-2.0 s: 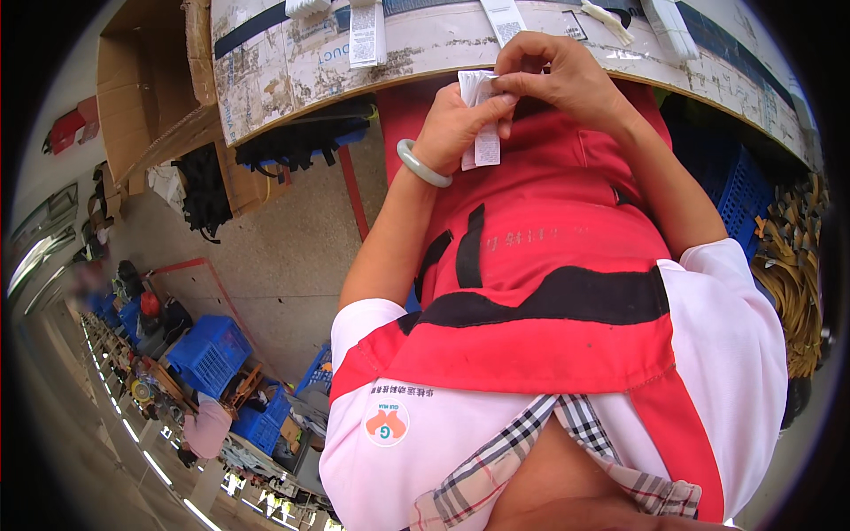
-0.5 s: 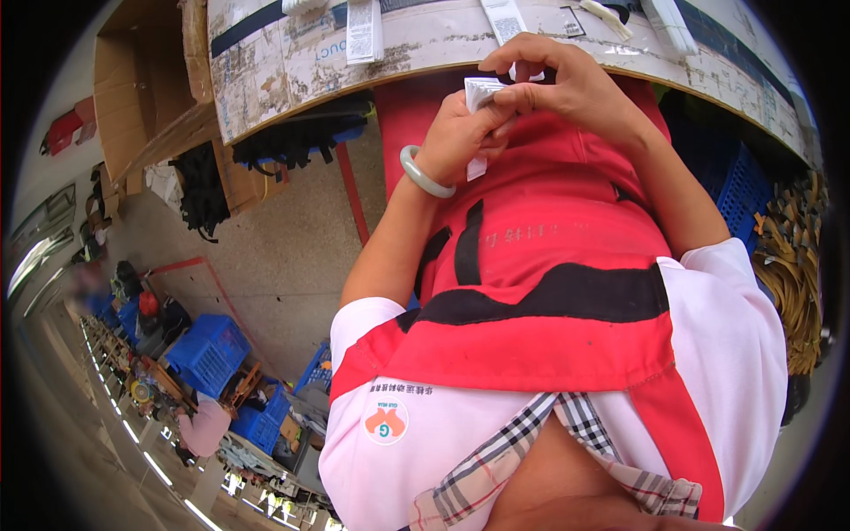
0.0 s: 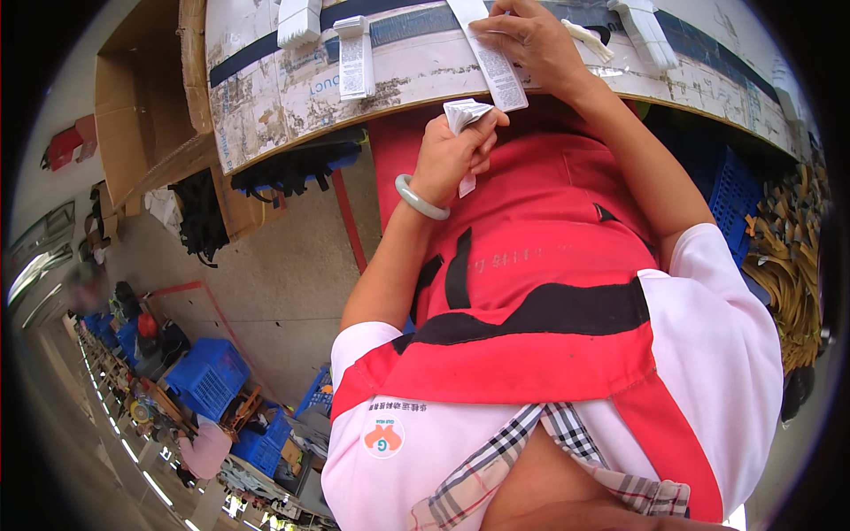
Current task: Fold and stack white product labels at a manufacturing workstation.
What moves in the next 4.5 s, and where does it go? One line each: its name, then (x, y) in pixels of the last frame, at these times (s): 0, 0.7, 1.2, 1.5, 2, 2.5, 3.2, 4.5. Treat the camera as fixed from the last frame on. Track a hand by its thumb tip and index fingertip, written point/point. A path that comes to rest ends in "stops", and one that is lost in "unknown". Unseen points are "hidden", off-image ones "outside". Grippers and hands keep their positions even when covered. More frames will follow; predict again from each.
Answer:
bundle of folded white labels: (465, 117) (442, 89) (435, 90) (434, 95) (432, 100) (458, 126) (452, 118) (453, 35)
white printed label: (487, 48) (490, 56) (480, 107) (474, 110) (473, 116) (472, 140) hidden hidden
left hand: (493, 116)/(505, 125) (465, 88)/(470, 79) (458, 94)/(457, 72) (457, 97)/(456, 75) (451, 108)/(460, 87) (442, 86)/(492, 107) (478, 111)/(487, 115) (459, 45)/(462, 51)
right hand: (487, 35)/(485, 24) (485, 33)/(489, 30) (485, 77)/(477, 67) (485, 79)/(480, 78) (486, 82)/(477, 80) (477, 100)/(476, 103) (477, 137)/(457, 92) (515, 56)/(509, 44)

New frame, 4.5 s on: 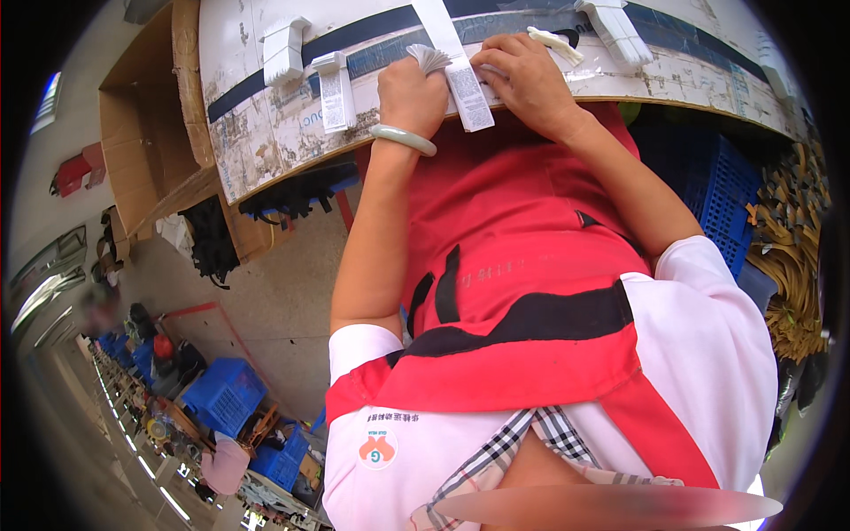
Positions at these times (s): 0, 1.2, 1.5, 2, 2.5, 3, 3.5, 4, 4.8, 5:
bundle of folded white labels: (428, 58) (428, 42) (419, 64) (417, 110) (423, 123) (440, 143) (415, 116) (417, 120) (425, 130) (432, 129)
white printed label: (452, 57) (452, 57) (464, 58) (453, 118) (462, 127) (464, 157) hidden hidden hidden hidden
white printed label: hidden hidden hidden (457, 59) (457, 59) (457, 59) (467, 86) (450, 131) (451, 163) (446, 171)
left hand: (433, 68)/(438, 73) (436, 53)/(443, 60) (441, 69)/(445, 65) (439, 114)/(439, 94) (447, 125)/(445, 107) (456, 113)/(483, 128) (453, 116)/(448, 106) (437, 124)/(439, 105) (447, 110)/(470, 119) (452, 121)/(468, 125)
right hand: (487, 73)/(480, 61) (487, 46)/(483, 38) (470, 47)/(465, 33) (468, 90)/(457, 80) (471, 105)/(466, 98) (462, 121)/(462, 123) (473, 69)/(474, 64) (468, 101)/(464, 93) (458, 123)/(462, 127) (460, 104)/(452, 100)

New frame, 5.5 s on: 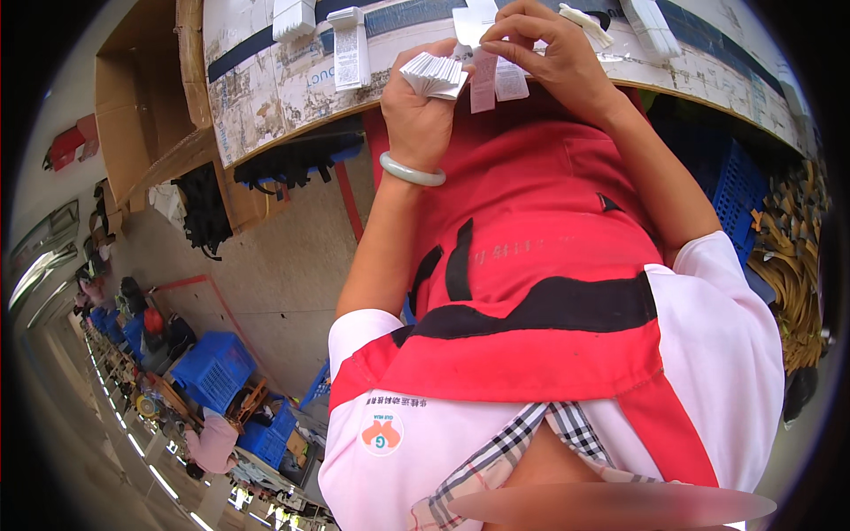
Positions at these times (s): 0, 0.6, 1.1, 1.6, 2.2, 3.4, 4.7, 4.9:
bundle of folded white labels: (434, 76) (441, 91) (445, 95) (457, 109) (466, 120) (477, 134) (476, 137) (471, 123)
white printed label: (482, 60) (480, 99) (485, 108) (485, 140) (484, 159) hidden hidden hidden
left hand: (459, 63)/(452, 47) (465, 88)/(467, 73) (469, 93)/(473, 81) (473, 90)/(503, 113) (498, 121)/(501, 124) (505, 132)/(505, 141) (508, 138)/(515, 144) (501, 122)/(510, 124)
right hand: (494, 48)/(494, 42) (496, 71)/(489, 65) (496, 79)/(492, 77) (486, 95)/(481, 92) (490, 108)/(493, 101) (490, 123)/(481, 115) (543, 47)/(540, 32) (579, 19)/(581, 6)

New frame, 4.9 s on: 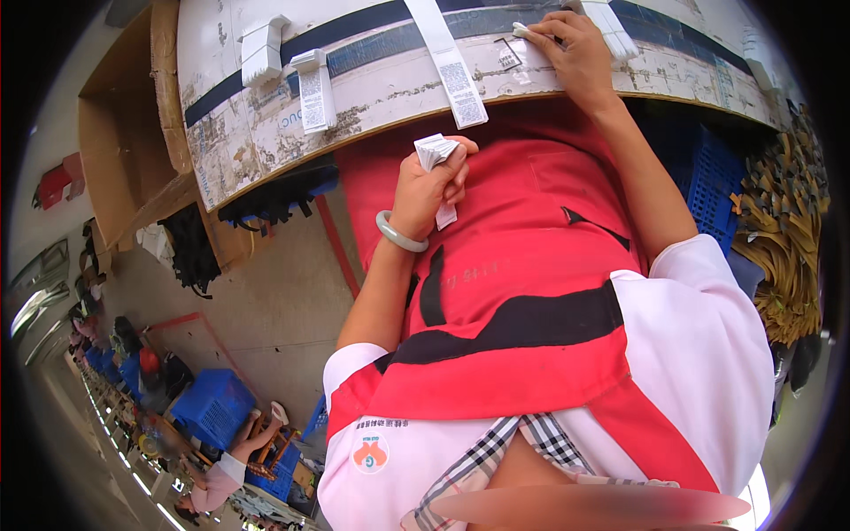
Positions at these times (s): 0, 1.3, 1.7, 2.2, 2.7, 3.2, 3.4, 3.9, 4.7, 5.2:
bundle of folded white labels: (434, 154) (398, 128) (397, 132) (400, 135) (416, 126) (398, 122) (402, 126) (402, 137) (418, 156) (419, 161)
white printed label: (446, 57) (439, 138) (440, 139) (443, 188) hidden hidden hidden hidden hidden hidden
white printed label: hidden (438, 62) (438, 62) (438, 62) (450, 67) (427, 134) (434, 125) (431, 176) (435, 198) hidden
left hand: (463, 149)/(473, 150) (424, 128)/(421, 110) (426, 130)/(424, 114) (416, 119)/(439, 125) (437, 121)/(449, 118) (418, 131)/(416, 100) (425, 135)/(420, 104) (411, 116)/(446, 124) (416, 140)/(454, 149) (448, 155)/(451, 151)
right hand: (533, 34)/(534, 21) (447, 111)/(444, 106) (448, 115)/(447, 111) (441, 137)/(445, 137) (447, 52)/(445, 41) (447, 107)/(440, 96) (449, 106)/(445, 97) (445, 134)/(443, 135) (446, 141)/(434, 129) (439, 177)/(413, 138)

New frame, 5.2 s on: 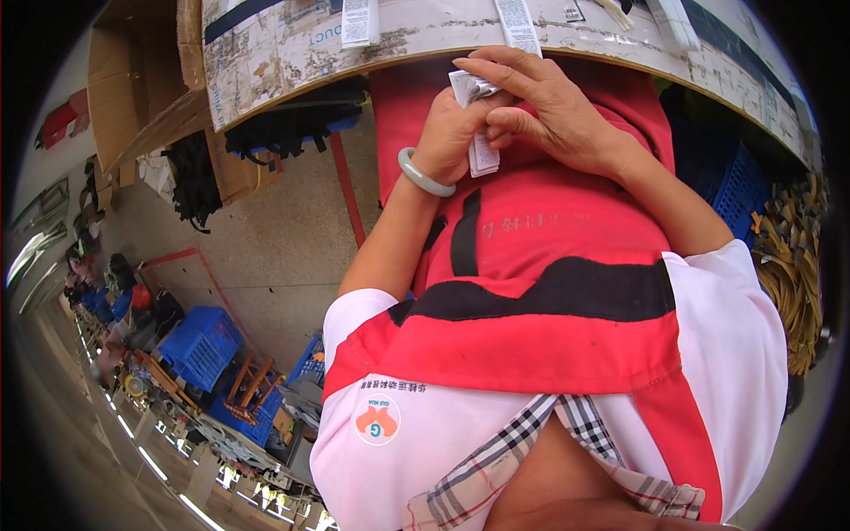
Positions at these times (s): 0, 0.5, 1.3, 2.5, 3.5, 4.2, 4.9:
bundle of folded white labels: (471, 92) (491, 94) (495, 104) (499, 110) (458, 46) (445, 49) (443, 33)
white printed label: (515, 20) (515, 20) (515, 20) (515, 20) (499, 55) (515, 102) hidden
white printed label: hidden hidden hidden hidden outside outside (497, 8)
left hand: (504, 92)/(506, 90) (517, 108)/(525, 107) (527, 112)/(535, 119) (528, 115)/(533, 127) (482, 51)/(482, 29) (480, 47)/(488, 50) (481, 31)/(478, 17)
right hand: (492, 111)/(470, 65) (512, 118)/(488, 78) (515, 97)/(501, 78) (511, 100)/(503, 77) (517, 33)/(509, 23) (514, 66)/(513, 68) (503, 2)/outside

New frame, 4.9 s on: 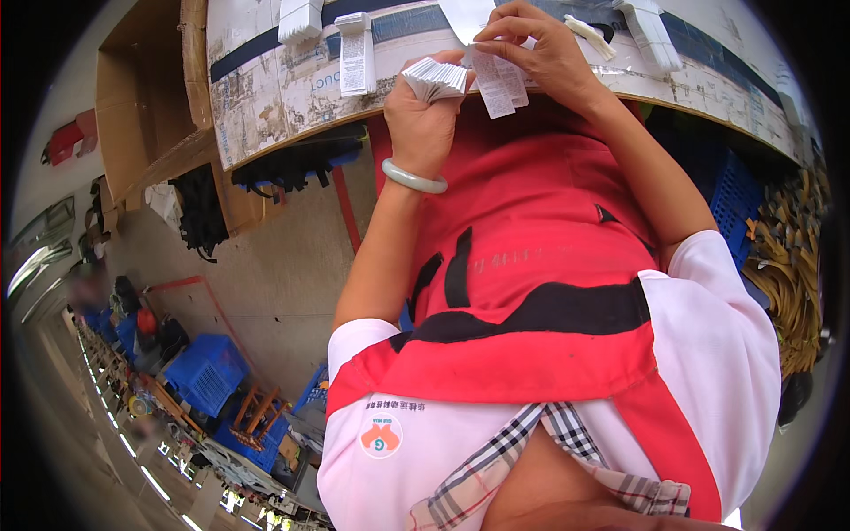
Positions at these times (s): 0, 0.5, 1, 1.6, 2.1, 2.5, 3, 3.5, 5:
bundle of folded white labels: (434, 80) (446, 89) (438, 94) (460, 94) (449, 73) (445, 71) (444, 84) (448, 81) (448, 106)
white printed label: (482, 53) (489, 86) (493, 153) hidden hidden hidden hidden hidden hidden
white printed label: hidden (492, 40) (492, 40) (501, 50) (510, 64) (484, 79) (490, 37) (476, 26) (466, 42)
white printed label: hidden hidden hidden hidden hidden hidden (508, 62) (508, 62) (482, 156)
left hand: (469, 76)/(466, 61) (468, 97)/(472, 79) (467, 82)/(484, 91) (488, 93)/(497, 92) (469, 74)/(463, 54) (467, 74)/(465, 56) (454, 94)/(463, 72) (458, 88)/(467, 70) (471, 89)/(498, 105)
right hand: (489, 45)/(488, 39) (505, 77)/(497, 73) (496, 102)/(494, 104) (492, 26)/(493, 18) (502, 40)/(499, 34) (496, 52)/(495, 45) (516, 16)/(515, 10) outside (494, 112)/(491, 117)

